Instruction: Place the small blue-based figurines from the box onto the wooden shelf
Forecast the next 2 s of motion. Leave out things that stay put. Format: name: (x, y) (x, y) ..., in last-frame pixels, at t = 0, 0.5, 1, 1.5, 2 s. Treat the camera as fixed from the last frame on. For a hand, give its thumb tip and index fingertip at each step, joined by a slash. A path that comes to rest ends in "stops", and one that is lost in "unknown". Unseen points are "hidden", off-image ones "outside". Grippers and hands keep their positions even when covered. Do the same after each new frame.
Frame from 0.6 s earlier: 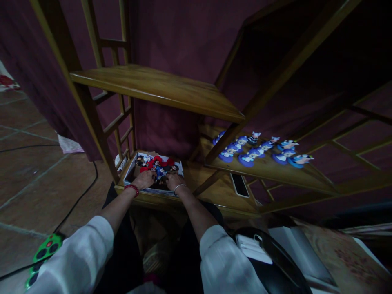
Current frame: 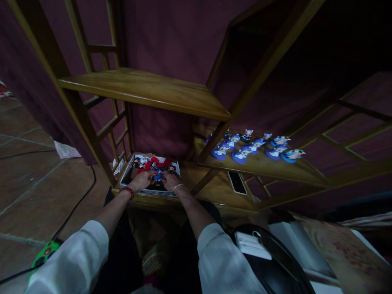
left hand: (150, 180)/(158, 173) (154, 183)/(158, 179) (153, 181)/(155, 181) (153, 183)/(155, 172) (153, 184)/(155, 177)

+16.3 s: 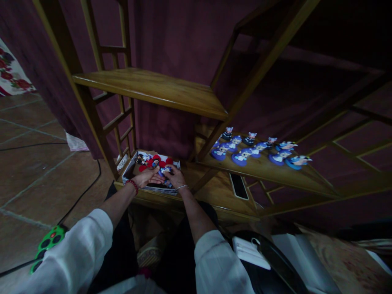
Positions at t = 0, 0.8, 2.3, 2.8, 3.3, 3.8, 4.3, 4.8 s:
small figurine with purple-blue base: (165, 171) (165, 171) (165, 171) (165, 171) (166, 171) (169, 168) (172, 174) (169, 182)
left hand: (161, 167)/(162, 174) (160, 166)/(161, 175) (160, 168)/(162, 177) (161, 168)/(161, 175) (161, 167)/(162, 176) (164, 165)/(165, 173) (166, 172)/(169, 178) (159, 180)/(166, 184)
right hand: (164, 172)/(164, 167) (165, 172)/(165, 167) (165, 172)/(164, 167) (165, 172)/(165, 166) (165, 172)/(165, 167) (168, 170)/(169, 165) (171, 175)/(171, 170) (169, 184)/(169, 177)

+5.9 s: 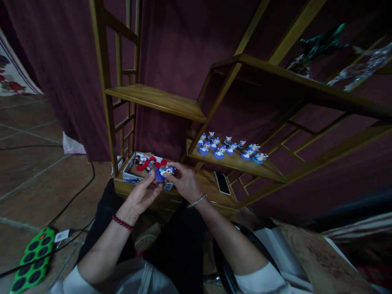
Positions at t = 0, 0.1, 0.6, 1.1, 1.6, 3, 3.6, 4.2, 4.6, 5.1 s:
small figurine with purple-blue base: (164, 173) (164, 173) (165, 176) (168, 181) (170, 181) (174, 179) stops
left hand: (155, 171)/(158, 174) (155, 171)/(159, 175) (158, 174)/(162, 178) (161, 178)/(166, 182) (163, 179)/(167, 182) (166, 177)/(169, 180) (169, 178)/(173, 180) stops
right hand: (165, 174)/(165, 167) (165, 174)/(164, 167) (167, 178)/(163, 171) (168, 182)/(165, 176) (170, 182)/(168, 176) (175, 181)/(169, 172) (178, 181)/(174, 175) (180, 179)/(174, 172) (177, 180)/(173, 174) (174, 180)/(170, 176)

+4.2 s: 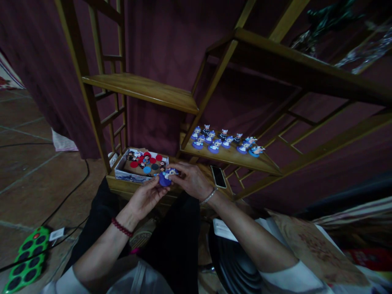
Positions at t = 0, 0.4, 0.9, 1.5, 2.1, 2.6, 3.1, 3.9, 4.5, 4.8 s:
small figurine with purple-blue base: (167, 176) (168, 176) (165, 176) (162, 178) (161, 178) (160, 180) (158, 181) (157, 171) (165, 174) (172, 168)
left hand: (160, 178)/(165, 178) (161, 178)/(165, 178) (158, 178)/(163, 179) (158, 182)/(162, 181) (156, 182)/(159, 185) (156, 183)/(160, 186) (153, 182)/(159, 185) (151, 175)/(157, 176) (160, 176)/(164, 178) (167, 172)/(170, 170)
right hand: (170, 176)/(165, 168) (168, 177)/(164, 171) (165, 177)/(161, 173) (163, 180)/(158, 178) (161, 179)/(157, 177) (160, 180)/(155, 179) (158, 182)/(153, 180) (157, 173)/(155, 163) (165, 174)/(163, 165) (171, 170)/(168, 157)

